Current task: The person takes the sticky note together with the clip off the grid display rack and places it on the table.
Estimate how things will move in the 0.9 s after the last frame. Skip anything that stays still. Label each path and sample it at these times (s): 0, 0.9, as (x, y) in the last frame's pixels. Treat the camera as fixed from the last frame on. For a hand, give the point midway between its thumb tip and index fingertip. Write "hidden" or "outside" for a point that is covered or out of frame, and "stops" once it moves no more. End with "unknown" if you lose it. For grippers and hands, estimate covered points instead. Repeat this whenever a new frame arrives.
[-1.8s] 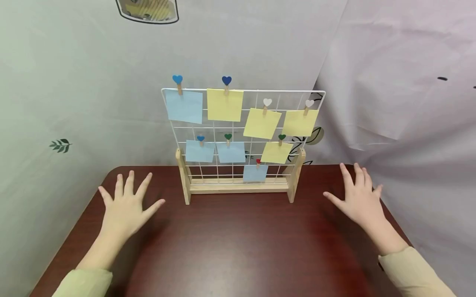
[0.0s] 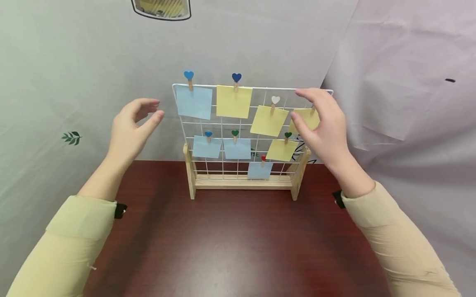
left hand: (155, 105) (165, 78)
right hand: (293, 99) (221, 59)

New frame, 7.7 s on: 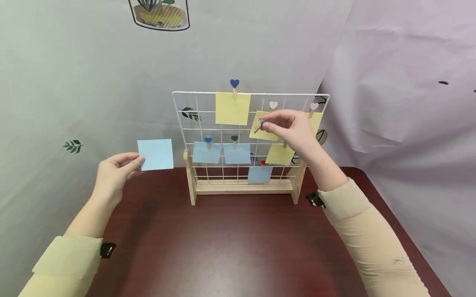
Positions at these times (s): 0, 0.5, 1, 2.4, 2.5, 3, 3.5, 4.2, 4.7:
light blue sticky note: (155, 154) (157, 174) (157, 189) (158, 205) (158, 205) (156, 201) (141, 198) (132, 198) (129, 200)
light blue heart clothespin: (260, 125) (274, 152) (280, 170) (309, 200) (311, 201) (319, 202) (324, 198) (328, 195) (328, 196)
left hand: (135, 158) (138, 179) (139, 195) (136, 211) (135, 211) (134, 209) (114, 206) (102, 206) (98, 207)
right hand: (259, 122) (274, 150) (281, 169) (311, 200) (314, 200) (321, 201) (326, 198) (329, 194) (330, 194)

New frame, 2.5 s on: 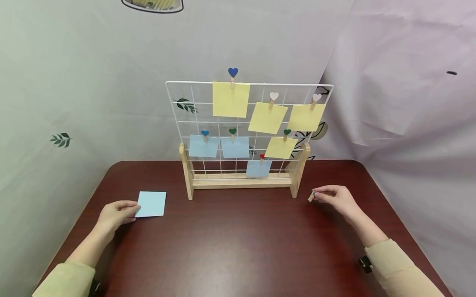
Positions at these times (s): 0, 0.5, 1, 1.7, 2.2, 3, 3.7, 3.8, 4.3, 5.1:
light blue sticky note: (152, 204) (150, 200) (134, 196) (125, 197) (122, 198) stops
light blue heart clothespin: (312, 196) (319, 197) (324, 193) (328, 190) stops
left hand: (130, 207) (128, 205) (108, 202) (96, 202) (91, 204) (97, 198) (109, 181) (112, 178) (127, 164) (142, 146)
right hand: (314, 195) (320, 196) (325, 193) (328, 188) (329, 188) (330, 186) (330, 172) (331, 169) (335, 150) (341, 124)

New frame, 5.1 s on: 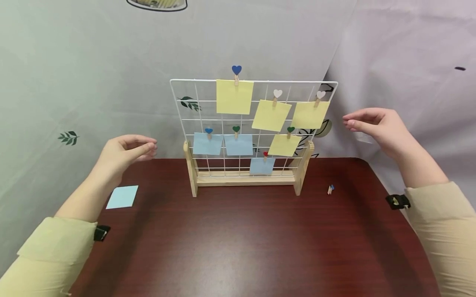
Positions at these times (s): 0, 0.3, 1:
left hand: (147, 144) (157, 139) (184, 118)
right hand: (346, 121) (340, 116) (304, 101)

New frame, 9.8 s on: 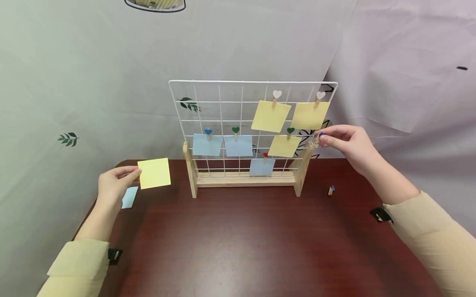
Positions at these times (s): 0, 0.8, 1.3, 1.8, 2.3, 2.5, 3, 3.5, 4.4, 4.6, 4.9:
yellow sticky note: (154, 173) (150, 188) (152, 192) (149, 195) stops
dark blue heart clothespin: (318, 139) (336, 164) (342, 180) (344, 189) (341, 192) stops
left hand: (134, 170) (133, 185) (131, 189) (128, 194) (128, 193) (127, 194) (127, 195) (128, 195) (127, 195) (127, 195) (132, 191)
right hand: (317, 137) (338, 163) (344, 180) (347, 188) (343, 191) (342, 191) (340, 191) (338, 191) (344, 188) stops

